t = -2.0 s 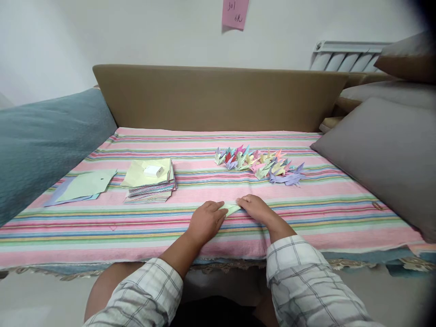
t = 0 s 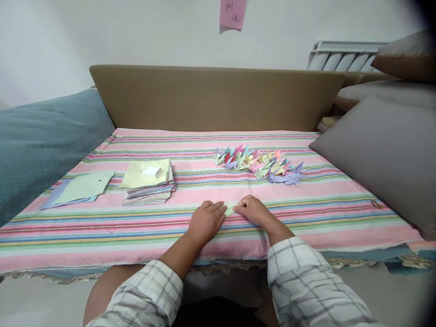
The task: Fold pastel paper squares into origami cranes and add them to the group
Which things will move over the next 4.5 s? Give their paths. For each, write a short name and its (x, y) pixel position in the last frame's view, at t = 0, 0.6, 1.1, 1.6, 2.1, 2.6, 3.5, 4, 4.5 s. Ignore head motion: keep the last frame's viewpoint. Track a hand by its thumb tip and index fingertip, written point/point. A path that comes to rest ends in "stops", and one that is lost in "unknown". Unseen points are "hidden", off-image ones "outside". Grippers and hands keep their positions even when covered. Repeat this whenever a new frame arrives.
light green folded origami paper: (230, 210) (230, 210) (227, 210) (222, 214) (217, 211) stops
left hand: (226, 216)/(228, 207) (226, 215)/(229, 209) (221, 216)/(225, 208) (220, 216)/(222, 207) (212, 214)/(213, 205) (208, 211)/(211, 206) (204, 212)/(206, 205) (203, 212)/(205, 210) (202, 212)/(208, 212)
right hand: (234, 207)/(242, 214) (232, 202)/(242, 213) (233, 204)/(239, 211) (225, 209)/(219, 209) stops

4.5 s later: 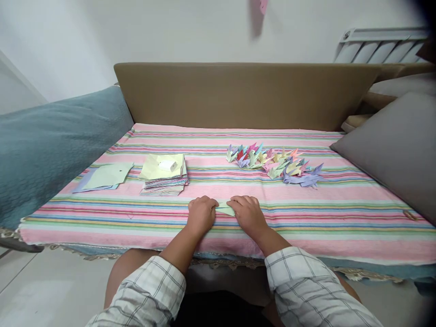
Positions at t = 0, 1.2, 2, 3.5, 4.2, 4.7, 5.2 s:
light green folded origami paper: (225, 208) (223, 208) (233, 207) (239, 205) (238, 206) stops
left hand: (213, 206)/(218, 206) (219, 228)/(214, 212) (236, 241)/(235, 216) (236, 239)/(234, 214) (236, 240)/(235, 215) (235, 242)/(236, 211) (237, 241)/(238, 208)
right hand: (235, 207)/(227, 204) (235, 207)/(227, 204) (241, 203)/(236, 201) (251, 213)/(256, 208) (246, 198)/(248, 206) (245, 201)/(249, 208) (237, 211)/(235, 198)

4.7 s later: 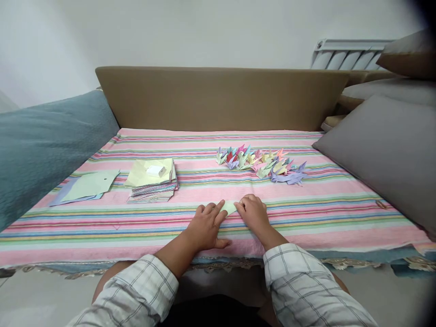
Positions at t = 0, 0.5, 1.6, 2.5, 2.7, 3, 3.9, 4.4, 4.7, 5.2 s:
light green folded origami paper: (229, 207) (225, 208) (218, 210) (224, 208) (226, 209) (227, 208) (225, 208) stops
left hand: (228, 245)/(228, 213) (229, 244)/(230, 211) (216, 249)/(214, 216) (229, 247)/(227, 218) (229, 246)/(227, 218) (229, 246)/(227, 217) (226, 229)/(226, 215) (223, 216)/(222, 217) (222, 215)/(220, 217) (221, 213)/(219, 217)
right hand: (236, 203)/(240, 210) (228, 213)/(226, 201) (223, 233)/(223, 208) (234, 239)/(226, 212) (244, 232)/(237, 208) (242, 216)/(242, 199) (229, 222)/(228, 203) (229, 214)/(228, 214) stops

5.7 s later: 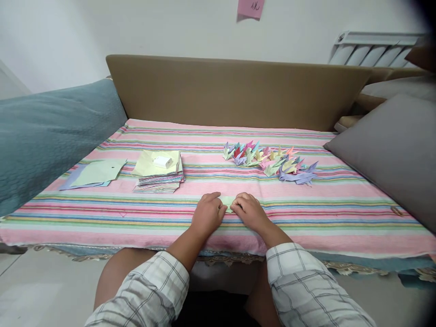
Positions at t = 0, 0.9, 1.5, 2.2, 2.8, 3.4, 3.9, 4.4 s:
left hand: (225, 206)/(222, 211) (224, 208)/(223, 206) (222, 209)/(230, 209) (213, 211)/(221, 211) (232, 229)/(235, 212) (220, 221)/(227, 216) (222, 218)/(225, 212) (222, 214)/(223, 216)
right hand: (232, 206)/(233, 209) (233, 206)/(235, 204) (240, 203)/(233, 202) (238, 206)/(232, 202) (239, 204)/(232, 204) (238, 210)/(231, 210) (229, 215)/(229, 214) (229, 213)/(230, 215)

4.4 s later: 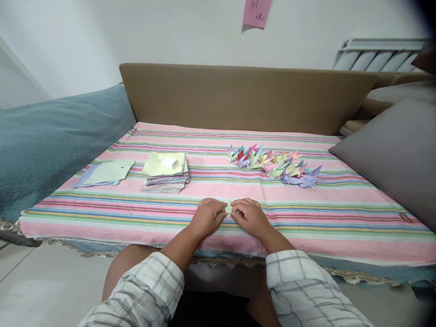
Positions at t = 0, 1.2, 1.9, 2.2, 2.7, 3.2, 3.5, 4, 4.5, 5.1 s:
left hand: (226, 214)/(226, 216) (223, 211)/(223, 212) (221, 213)/(228, 214) (222, 217)/(230, 214) (221, 220)/(228, 214) (225, 214)/(226, 213) (225, 209)/(224, 212) (215, 209)/(213, 194) (229, 227)/(234, 211) (229, 226)/(234, 211)
right hand: (232, 213)/(233, 215) (232, 210)/(234, 215) (234, 210)/(226, 207) (233, 210)/(226, 209) (236, 211)/(227, 208) (228, 221)/(228, 214) (229, 212)/(227, 211) (234, 207)/(235, 207) (233, 207)/(235, 205) (238, 210)/(234, 209)

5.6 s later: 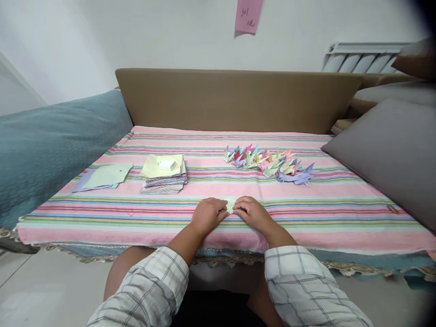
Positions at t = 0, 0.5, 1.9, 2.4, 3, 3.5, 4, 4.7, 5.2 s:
left hand: (229, 214)/(228, 211) (229, 209)/(226, 209) (222, 209)/(230, 209) (231, 226)/(237, 218) (231, 218)/(230, 210) (221, 214)/(229, 210) (224, 211)/(228, 211) (225, 216)/(225, 215) (225, 211)/(226, 214)

